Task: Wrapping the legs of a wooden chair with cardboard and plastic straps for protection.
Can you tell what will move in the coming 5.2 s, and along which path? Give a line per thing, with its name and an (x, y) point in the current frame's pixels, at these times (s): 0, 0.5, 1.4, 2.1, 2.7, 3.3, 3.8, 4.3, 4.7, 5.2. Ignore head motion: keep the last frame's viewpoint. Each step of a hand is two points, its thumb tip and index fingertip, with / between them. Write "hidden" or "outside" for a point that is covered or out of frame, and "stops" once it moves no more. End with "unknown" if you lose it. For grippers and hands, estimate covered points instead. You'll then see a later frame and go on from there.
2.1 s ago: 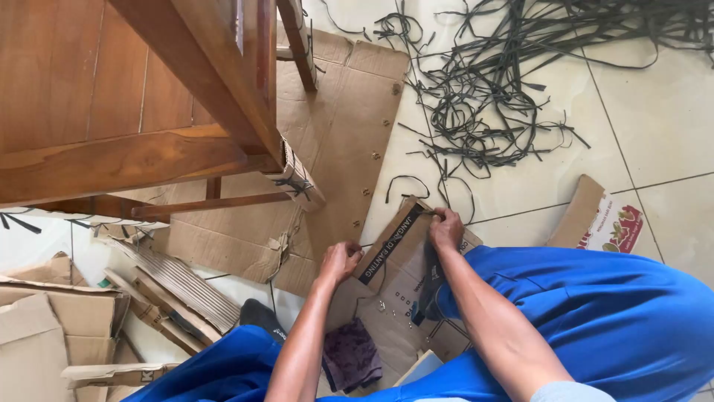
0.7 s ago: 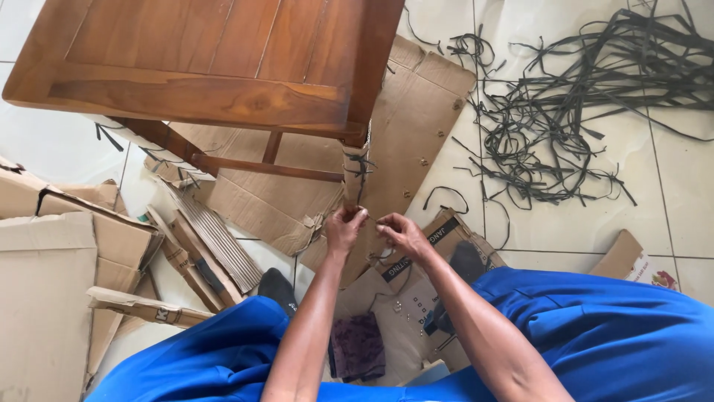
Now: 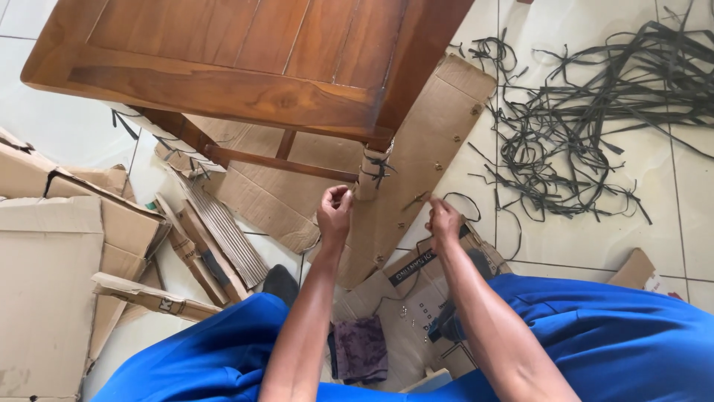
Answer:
short black plastic strap: (417, 201) (400, 186) (392, 173) (378, 174) (385, 188) (386, 200) (382, 203) (380, 205) (374, 209) (369, 204)
left hand: (349, 194)/(346, 188) (360, 182)/(361, 164) (365, 156)/(370, 153) (357, 184)/(357, 183) (369, 200)/(367, 200) (384, 215)/(377, 216) (386, 213)/(380, 216) (384, 216)/(377, 213) (376, 223)/(376, 216) (351, 197)/(362, 195)
right hand: (433, 197)/(430, 198) (388, 146)/(388, 153) (376, 148)/(381, 142) (393, 169)/(393, 175) (390, 203)/(390, 205) (387, 214)/(387, 216) (384, 232)/(378, 230) (387, 222)/(386, 212) (386, 215)/(374, 204) (378, 207)/(378, 206)

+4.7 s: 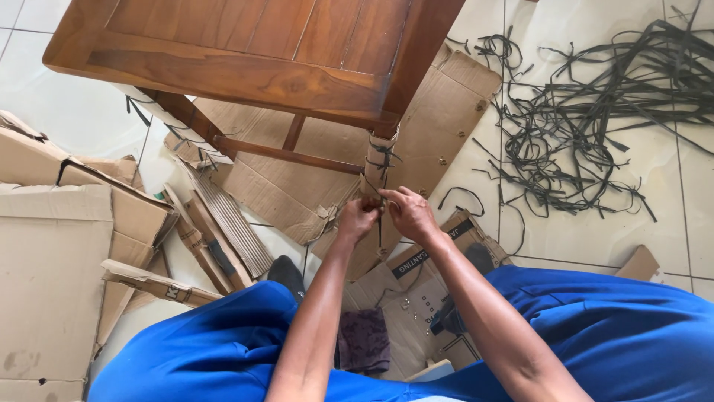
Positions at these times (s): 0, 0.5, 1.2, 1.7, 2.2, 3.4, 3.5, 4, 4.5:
short black plastic strap: (378, 199) (374, 193) (375, 190) (379, 197) (377, 189) (384, 187) stops
left hand: (380, 213)/(380, 206) (356, 186)/(367, 185) (376, 199)/(378, 196) (381, 204)/(375, 201) (368, 200)/(365, 199) (382, 203)/(386, 198) (382, 205)/(388, 195) (385, 190)/(384, 192) (385, 187)/(378, 195)
right hand: (390, 204)/(379, 194) (382, 196)/(382, 196) (383, 197)/(380, 192) (392, 197)/(390, 191) (397, 183)/(398, 180) (395, 186)/(391, 177) (394, 188)/(389, 180) (387, 192)/(385, 182) (386, 191)/(384, 188)

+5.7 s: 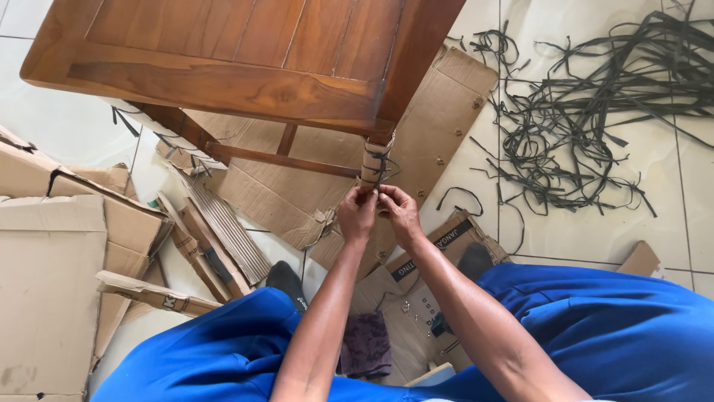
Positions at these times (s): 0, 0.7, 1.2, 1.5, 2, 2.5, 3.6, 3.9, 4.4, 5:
short black plastic strap: (375, 189) (378, 189) (377, 189) (377, 190) (377, 190) (371, 175) stops
short black plastic strap: (523, 224) (523, 224) (523, 224) (523, 224) (523, 224) (523, 224) (529, 222) (500, 193) (425, 236) (403, 232)
left hand: (378, 192)/(375, 191) (373, 189)/(372, 185) (372, 188)/(372, 183) (377, 186)/(376, 185) (380, 193)/(375, 184) (377, 206)/(375, 201) (376, 239)/(375, 236) (375, 237)/(374, 233) (410, 221)/(405, 220) (395, 226)/(393, 227)
right hand: (380, 194)/(377, 186) (382, 197)/(383, 193) (380, 198)/(380, 198) (379, 199)/(379, 200) (384, 210)/(384, 204) (396, 223)/(393, 216) (498, 240)/(507, 241) (491, 218)/(491, 211) (424, 230)/(418, 227) (409, 232)/(407, 219)

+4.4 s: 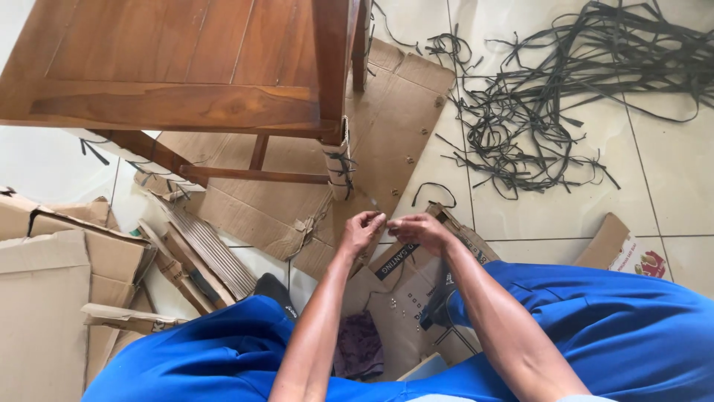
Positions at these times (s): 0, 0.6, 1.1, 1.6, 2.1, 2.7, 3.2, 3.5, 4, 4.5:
short black plastic strap: (386, 224) (367, 224) (345, 216) (347, 211) (346, 170) (305, 177) (301, 182) (307, 186) (318, 198) (331, 195)
left hand: (382, 218)/(379, 217) (370, 225)/(369, 226) (361, 221)/(358, 226) (327, 213)/(328, 214) (334, 210)/(333, 198) (332, 200)/(317, 180) (330, 204)/(319, 174) (328, 192)/(325, 193) (332, 206)/(330, 205) (333, 206)/(335, 206)
right hand: (395, 224)/(390, 222) (383, 228)/(381, 216) (373, 233)/(373, 232) (386, 217)/(385, 218) (379, 182)/(382, 180) (346, 172)/(338, 169) (341, 164)/(332, 171) (340, 174)/(338, 176) (356, 192)/(356, 191) (356, 206)/(356, 204)

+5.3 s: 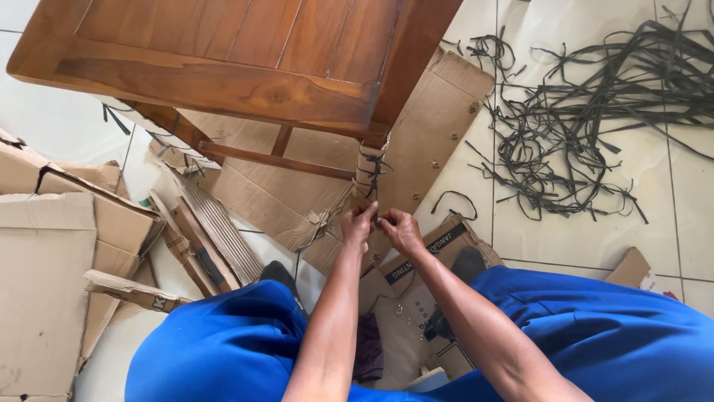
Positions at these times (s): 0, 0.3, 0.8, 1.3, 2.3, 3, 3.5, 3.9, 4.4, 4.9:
short black plastic strap: (375, 209) (377, 205) (374, 202) (374, 204) (369, 202) (374, 201) (371, 193) (375, 192) (375, 192) (376, 200)
left hand: (375, 205)/(372, 212) (380, 207)/(375, 212) (377, 218)/(376, 215) (374, 213)/(373, 212) (364, 199)/(371, 203) (371, 209)/(370, 212) (359, 208)/(360, 209) (363, 207)/(365, 207) (367, 210)/(369, 208) (377, 211)/(374, 208)
right hand: (379, 222)/(378, 220) (384, 218)/(385, 218) (374, 207)/(376, 203) (383, 208)/(377, 205) (375, 204)/(376, 200) (383, 201)/(383, 196) (390, 190)/(391, 188) (391, 186)/(391, 186) (395, 179)/(394, 179) (381, 209)/(384, 207)

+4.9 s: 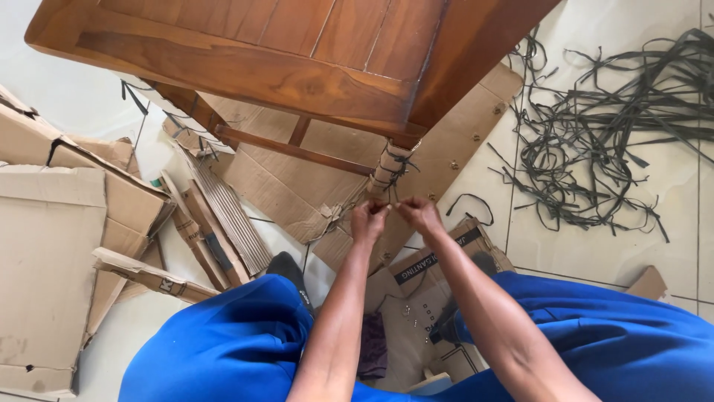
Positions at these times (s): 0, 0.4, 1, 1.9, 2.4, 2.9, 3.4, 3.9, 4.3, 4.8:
right hand: (396, 207)/(399, 205) (391, 215)/(390, 210) (395, 200)/(396, 197) (396, 197)/(391, 194) (395, 195)/(395, 191) (394, 196)/(392, 194) (394, 198)/(392, 194) (394, 198)/(391, 195) (393, 199)/(394, 196) (395, 188)/(393, 188)

